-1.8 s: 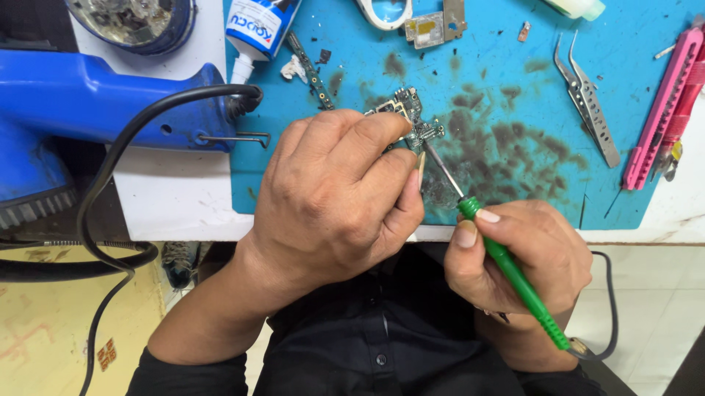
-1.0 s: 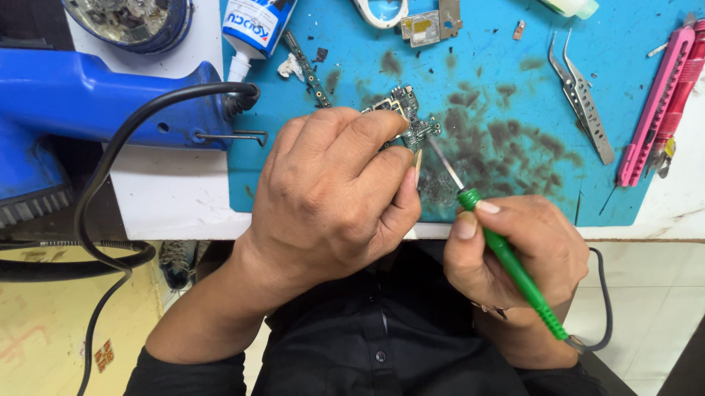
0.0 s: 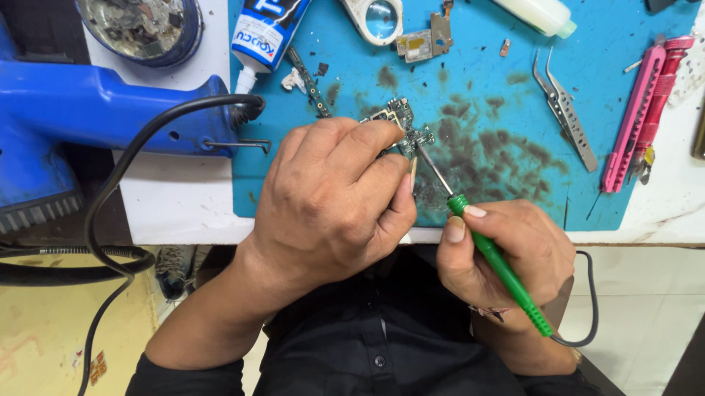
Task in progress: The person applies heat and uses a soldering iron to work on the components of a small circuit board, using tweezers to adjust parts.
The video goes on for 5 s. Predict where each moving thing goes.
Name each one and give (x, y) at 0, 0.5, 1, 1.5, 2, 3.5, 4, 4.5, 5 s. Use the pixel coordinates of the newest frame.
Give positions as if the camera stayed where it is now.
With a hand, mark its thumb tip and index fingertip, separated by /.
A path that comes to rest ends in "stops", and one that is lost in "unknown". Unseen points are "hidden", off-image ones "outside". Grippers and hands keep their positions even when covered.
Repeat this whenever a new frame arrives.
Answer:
green soldering iron: (485, 244) (485, 245) (510, 245) (555, 255) (518, 256) (507, 282) (514, 286) (520, 294) (511, 241)
small circuit board: (397, 119) (399, 117) (399, 119) (404, 133) (404, 133) (404, 133) (404, 133) (404, 133) (393, 126)
left hand: (407, 179)/(399, 163) (408, 174)/(399, 160) (408, 175)/(396, 160) (354, 149)/(368, 121) (354, 158)/(374, 119) (363, 157)/(386, 118) (360, 160)/(390, 116) (354, 164)/(387, 114) (379, 171)/(393, 135)
right hand: (459, 210)/(484, 209) (458, 212)/(485, 211) (479, 212)/(506, 211) (542, 234)/(560, 230) (493, 223)/(520, 221) (476, 253)/(494, 249) (487, 260)/(505, 254) (478, 262)/(495, 260) (492, 211)/(519, 208)

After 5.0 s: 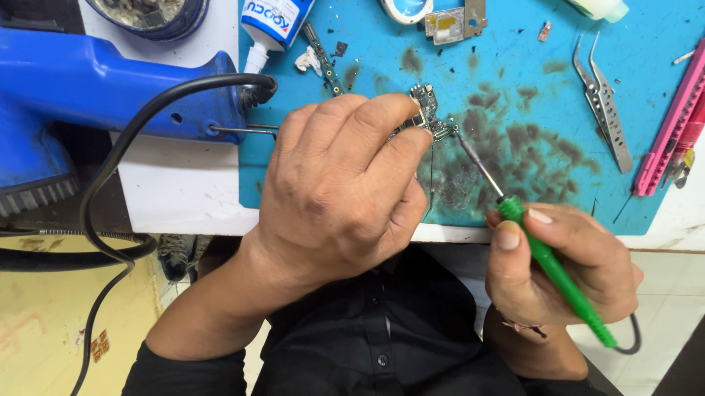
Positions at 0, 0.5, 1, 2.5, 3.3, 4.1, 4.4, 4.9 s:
green soldering iron: (536, 246) (506, 249) (508, 251) (509, 249) (503, 248) (505, 246) (498, 248) (501, 250)
right hand: (517, 213)/(547, 212) (482, 215)/(514, 216) (482, 216)/(518, 218) (480, 216)/(513, 220) (478, 213)/(509, 218) stops

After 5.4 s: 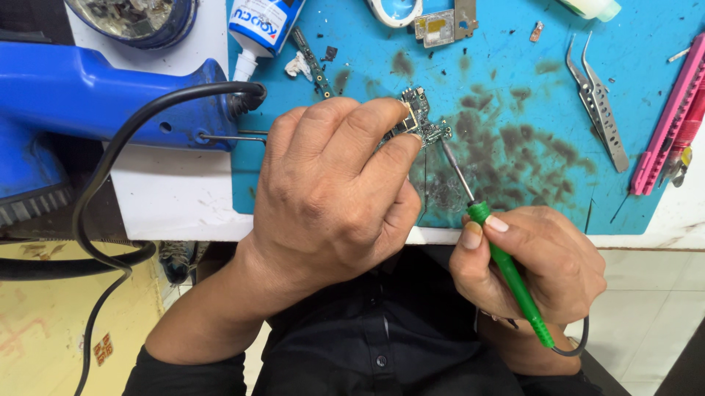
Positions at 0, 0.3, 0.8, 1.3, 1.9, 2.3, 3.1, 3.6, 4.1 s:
green soldering iron: (498, 251) (497, 250) (492, 250) (495, 248) (489, 248) (537, 252) (512, 251) (502, 255) (509, 252)
right hand: (473, 214)/(501, 218) (470, 215)/(499, 218) (469, 215)/(497, 219) (471, 212)/(497, 216) (468, 214)/(494, 218) (510, 221)/(537, 221) (484, 213)/(507, 218) (477, 216)/(504, 220) (482, 213)/(507, 219)

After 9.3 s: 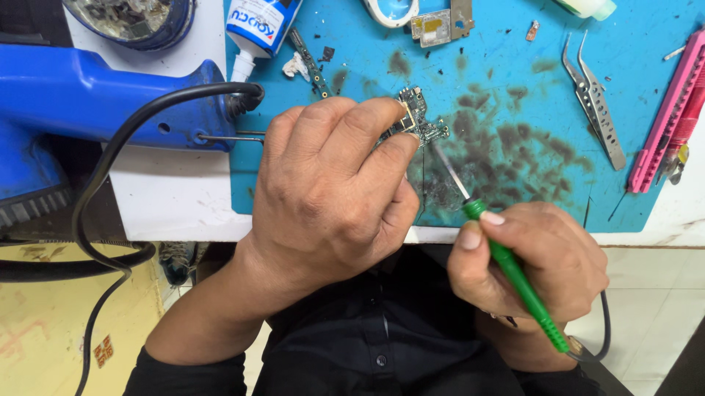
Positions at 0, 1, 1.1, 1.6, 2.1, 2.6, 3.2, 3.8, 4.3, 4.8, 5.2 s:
green soldering iron: (499, 251) (517, 246) (532, 246) (531, 254) (504, 254) stops
left hand: (396, 167)/(406, 129) (403, 172)/(410, 127) (410, 180)/(410, 117) (402, 177)/(406, 100) (406, 174)/(399, 148) (399, 174)/(399, 148) stops
right hand: (473, 215)/(497, 217) (487, 213)/(512, 213) (503, 216)/(534, 214) (517, 226)/(555, 223) (475, 218)/(505, 225) stops

